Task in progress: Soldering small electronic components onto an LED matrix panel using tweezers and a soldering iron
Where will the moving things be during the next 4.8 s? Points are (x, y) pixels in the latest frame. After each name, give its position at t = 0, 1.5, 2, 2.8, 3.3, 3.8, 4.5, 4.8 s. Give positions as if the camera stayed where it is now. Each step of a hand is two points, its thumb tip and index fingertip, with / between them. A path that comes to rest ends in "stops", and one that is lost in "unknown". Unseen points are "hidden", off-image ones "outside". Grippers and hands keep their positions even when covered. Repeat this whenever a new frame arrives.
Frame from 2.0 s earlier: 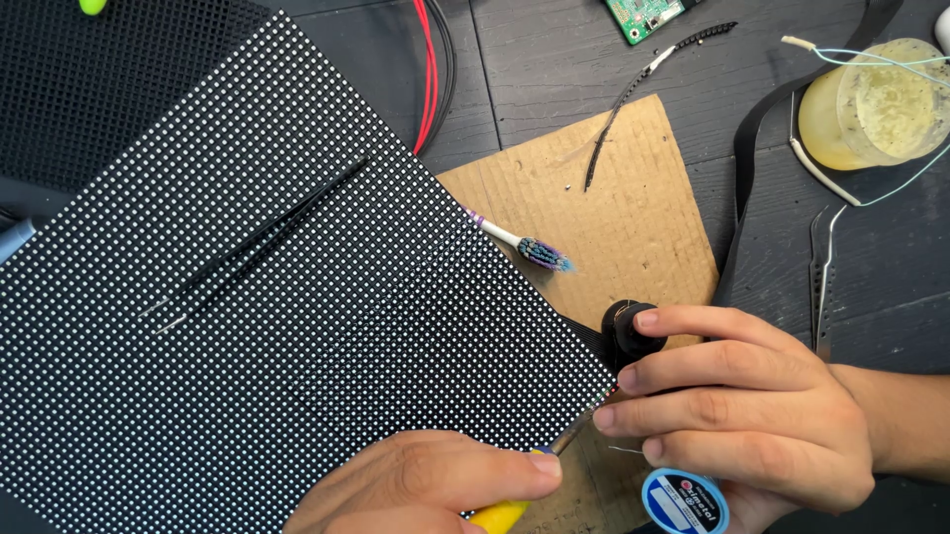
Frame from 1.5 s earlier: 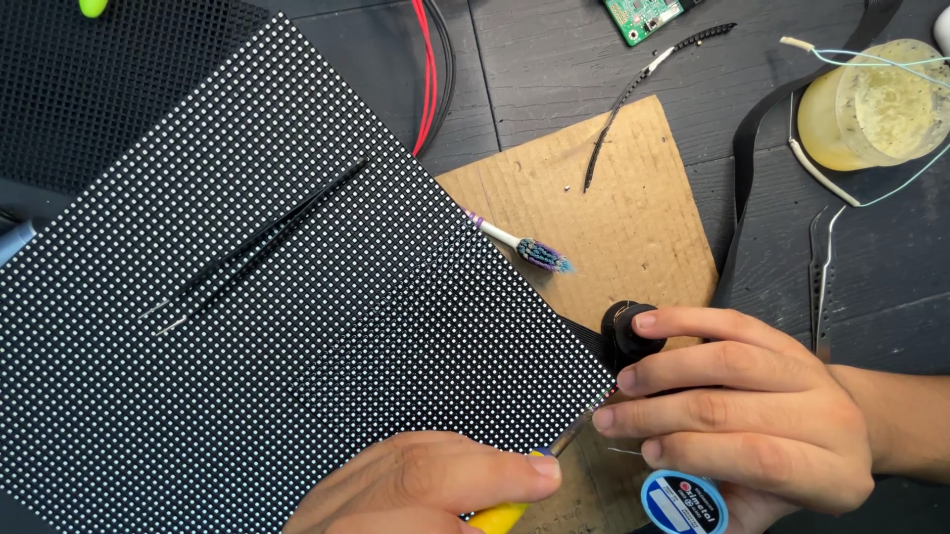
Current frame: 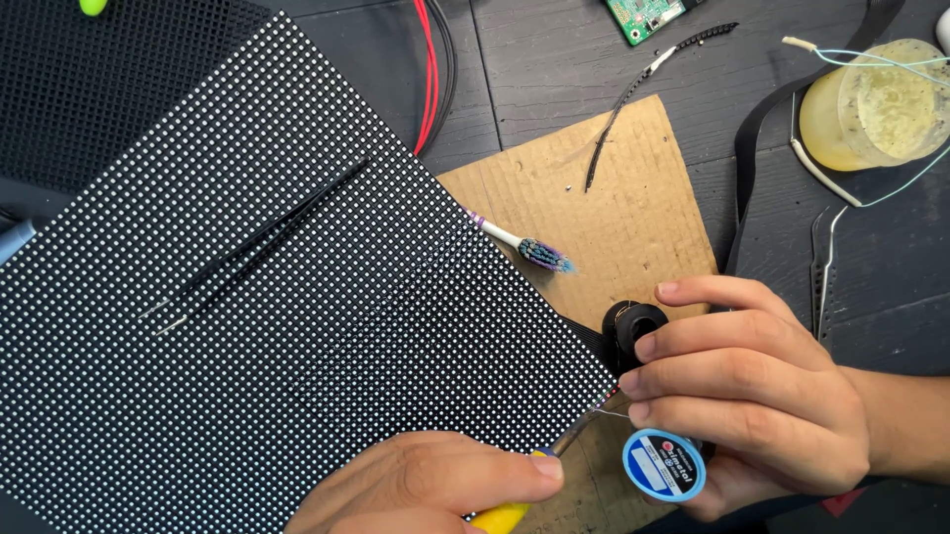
blue spool of solder wire: (663, 464) (664, 466) (663, 466) (663, 467) (662, 468) (667, 467) (699, 199) (665, 208)
left hand: outside/(529, 470) (477, 533)/(537, 471) outside/(539, 471) (495, 518)/(540, 475) (500, 528)/(541, 477) outside/(539, 484) unknown
right hand: (668, 462)/(638, 406) (671, 463)/(641, 409) (669, 463)/(639, 408) (668, 474)/(639, 407) (670, 467)/(639, 409) (675, 466)/(644, 408) (732, 287)/(753, 209) (655, 353)/(673, 273)

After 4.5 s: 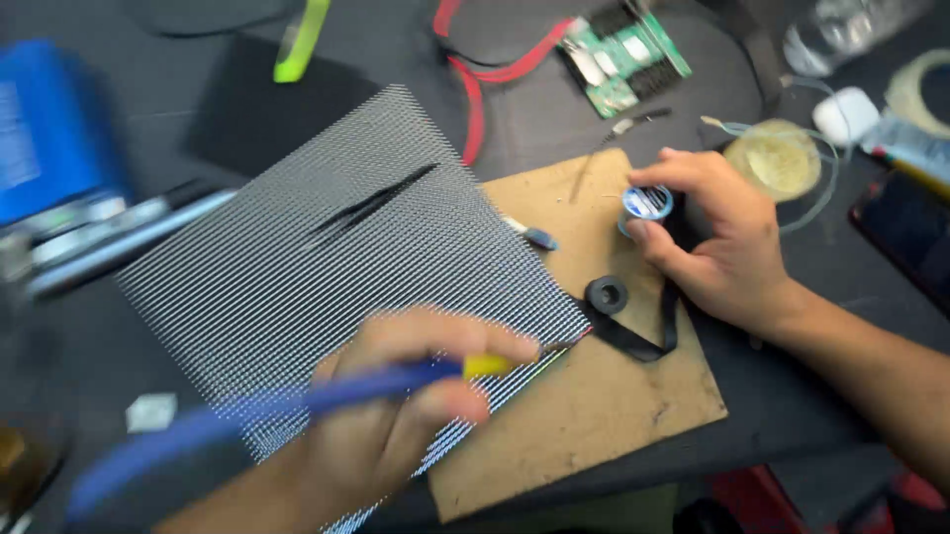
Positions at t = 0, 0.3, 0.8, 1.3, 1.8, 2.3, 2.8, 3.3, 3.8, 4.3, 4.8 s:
blue and yellow soldering iron: (438, 371) hidden outside outside outside outside hidden outside (60, 293) outside (343, 385)
blue spool of solder wire: (646, 205) (623, 197) stops
black curved tweezers: (374, 202) (374, 202) (374, 202) (374, 202) (374, 202) (374, 202) (374, 202) (374, 202) (374, 202) (421, 184) (797, 413)
right hand: (643, 224)/(648, 177) (599, 255)/(604, 203) (414, 454)/(384, 407) outside outside outside outside (760, 329)/(716, 307) (529, 286)/(510, 263) (381, 236)/(394, 219) (778, 463)/(778, 435)

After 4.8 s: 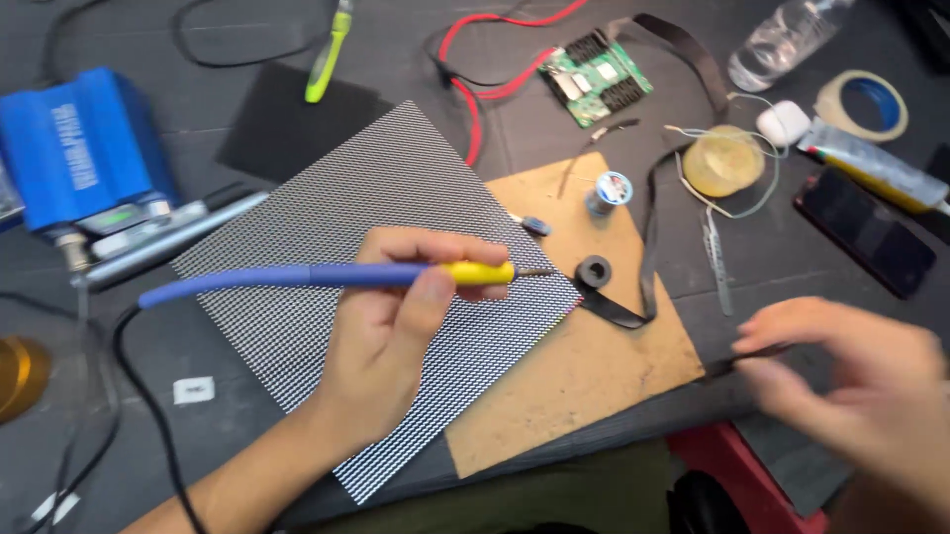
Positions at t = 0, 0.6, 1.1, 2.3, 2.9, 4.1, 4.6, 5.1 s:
blue and yellow soldering iron: (423, 274) (493, 274) (510, 258) (518, 307) (523, 310) (526, 304) (529, 292) (529, 295)
black curved tweezers: (764, 353) (720, 385) (647, 363) (654, 354) (650, 358) stops
left hand: (439, 271)/(452, 256) (504, 281)/(520, 265) (521, 261)/(525, 248) (522, 305)/(542, 294) (518, 306)/(541, 297) (520, 298)/(541, 294) (516, 293)/(539, 292) (511, 298)/(540, 293)
right hand: (746, 372)/(744, 350) (657, 340)/(653, 321) (608, 304)/(603, 296) (607, 288)/(606, 285) (611, 292)/(606, 289) (610, 294)/(607, 291) (607, 290)/(610, 290) (609, 298)/(609, 295)

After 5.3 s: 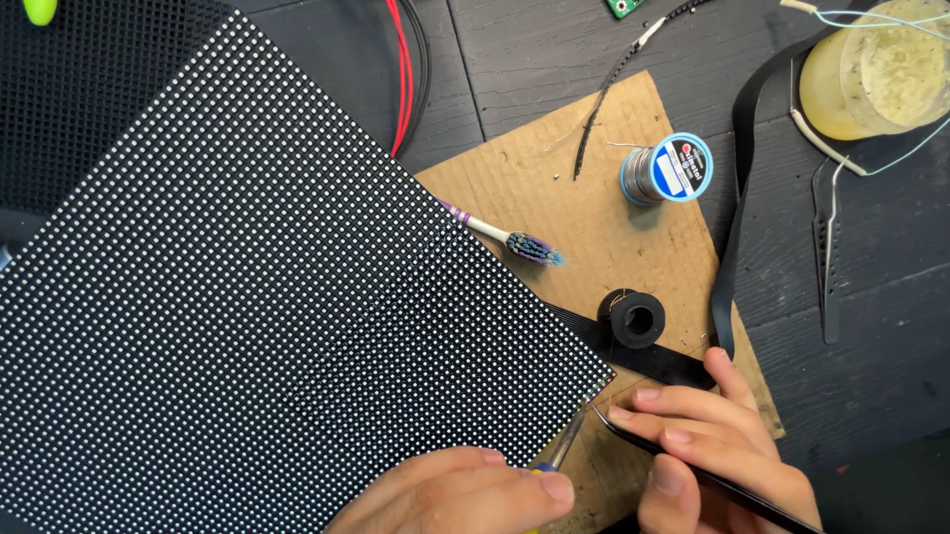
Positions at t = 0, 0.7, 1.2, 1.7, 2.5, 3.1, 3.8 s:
blue and yellow soldering iron: (528, 509) (527, 500) (524, 498) (522, 495) (521, 493) (517, 491) (517, 485)
black curved tweezers: (720, 484) (715, 482) (712, 490) (697, 480) (692, 480) (692, 474) (690, 470)
left hand: outside/(549, 479) (504, 529)/(548, 481) (498, 533)/(548, 478) outside/(542, 476) outside/(544, 480) outside/(538, 481) (511, 530)/(542, 479)
right hand: (680, 446)/(680, 441) (686, 451)/(687, 441) (696, 475)/(669, 431) (677, 461)/(685, 451) (668, 456)/(676, 445) (656, 444)/(668, 438) (663, 439)/(670, 438)

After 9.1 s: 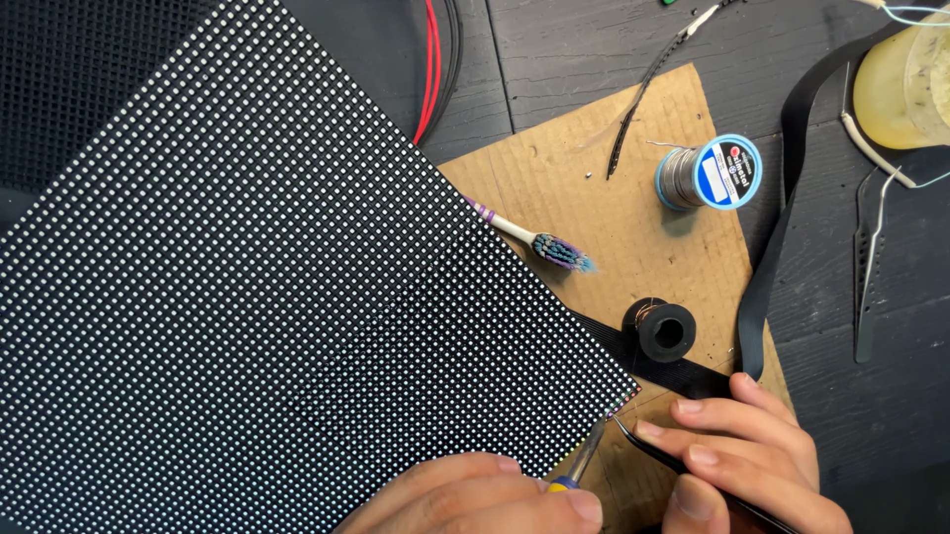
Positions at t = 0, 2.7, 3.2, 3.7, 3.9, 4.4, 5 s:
blue and yellow soldering iron: hidden hidden hidden hidden hidden outside (571, 518)
black curved tweezers: (724, 497) (746, 490) outside outside outside outside (746, 507)
right hand: (715, 475)/(713, 466) (729, 461)/(729, 455) (773, 518)/(757, 507) outside outside (735, 519)/(728, 510) (714, 473)/(718, 466)

